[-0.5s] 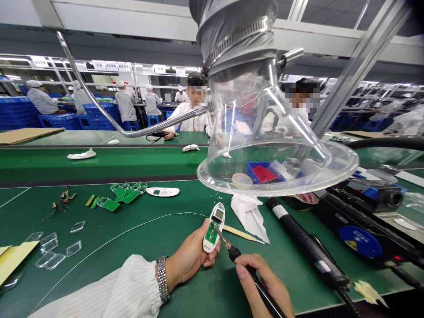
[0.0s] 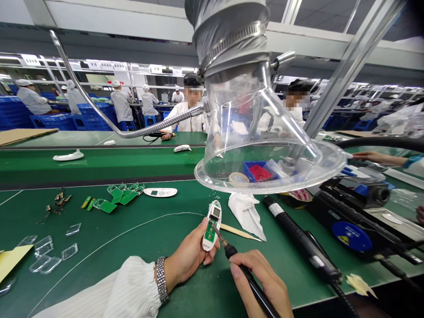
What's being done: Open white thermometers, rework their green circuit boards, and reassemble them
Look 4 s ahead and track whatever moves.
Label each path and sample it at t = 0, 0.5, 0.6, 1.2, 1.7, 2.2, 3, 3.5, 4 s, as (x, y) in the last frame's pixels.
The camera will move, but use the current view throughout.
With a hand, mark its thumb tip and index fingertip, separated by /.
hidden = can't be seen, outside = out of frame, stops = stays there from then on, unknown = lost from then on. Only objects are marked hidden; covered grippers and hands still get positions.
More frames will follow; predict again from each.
black soldering iron: (243, 268) (244, 270) (245, 269) (338, 241) (297, 280) (273, 275) (263, 277) (269, 272) (273, 273)
left hand: (209, 216)/(217, 237) (209, 216)/(217, 236) (209, 216)/(217, 237) (212, 221)/(219, 225) (217, 225)/(223, 222) (218, 228)/(225, 222) (220, 230)/(226, 222) stops
right hand: (234, 265)/(229, 265) (235, 265)/(230, 265) (236, 265)/(231, 264) (309, 213)/(310, 207) (301, 269)/(290, 268) (267, 256)/(259, 259) (257, 260)/(252, 263) (262, 253)/(256, 258) (266, 253)/(260, 258)

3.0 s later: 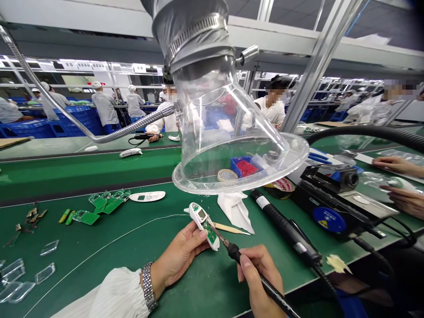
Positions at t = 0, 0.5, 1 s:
black soldering iron: (250, 270) (256, 264) (259, 265)
right hand: (244, 254)/(239, 258) (248, 246)/(243, 252) (252, 247)/(247, 252)

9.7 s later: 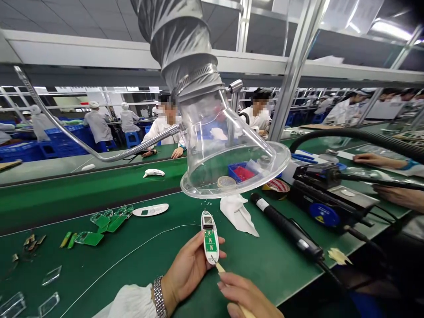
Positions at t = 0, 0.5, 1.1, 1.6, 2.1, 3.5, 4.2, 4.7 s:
black soldering iron: (344, 177) (344, 177) (344, 177) (344, 177) hidden (258, 277) (263, 276) (265, 276)
left hand: (206, 230)/(216, 234) (206, 233)/(217, 237) (206, 232)/(211, 229) (218, 246)/(205, 230) (219, 245)/(208, 230) (218, 247)/(212, 231) (220, 251)/(213, 232) (220, 252)/(214, 232)

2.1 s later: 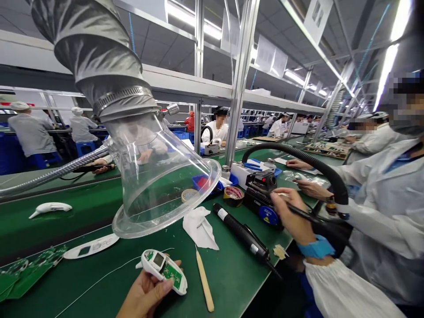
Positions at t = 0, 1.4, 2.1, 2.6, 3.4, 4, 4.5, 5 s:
black soldering iron: hidden (208, 302) (213, 300) (215, 298) (219, 295) (218, 295) (219, 294) (221, 292)
left hand: (173, 274)/(166, 256) (171, 278)/(168, 258) (173, 282)/(169, 258) (173, 283)/(170, 258) (174, 283)/(170, 250) (174, 283)/(170, 250) (174, 283)/(171, 258) (172, 278)/(174, 260)

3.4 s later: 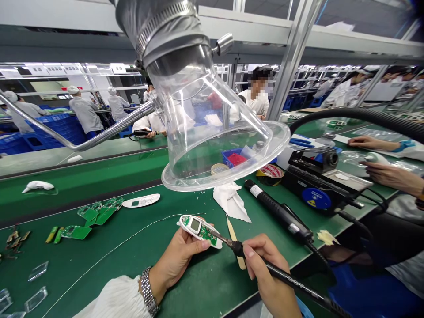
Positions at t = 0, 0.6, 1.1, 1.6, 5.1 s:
black soldering iron: (258, 261) (258, 261) (259, 262) (262, 261) (349, 162)
wooden pry stick: (235, 240) (235, 240) (235, 240) (235, 240) (279, 217)
left hand: (211, 242)/(204, 215) (211, 241)/(204, 214) (210, 242)/(205, 222) (209, 237)/(208, 224) unknown
right hand: (246, 243)/(243, 253) (245, 243)/(243, 254) (247, 241)/(245, 253) (250, 241)/(247, 253) (282, 222)/(273, 217)

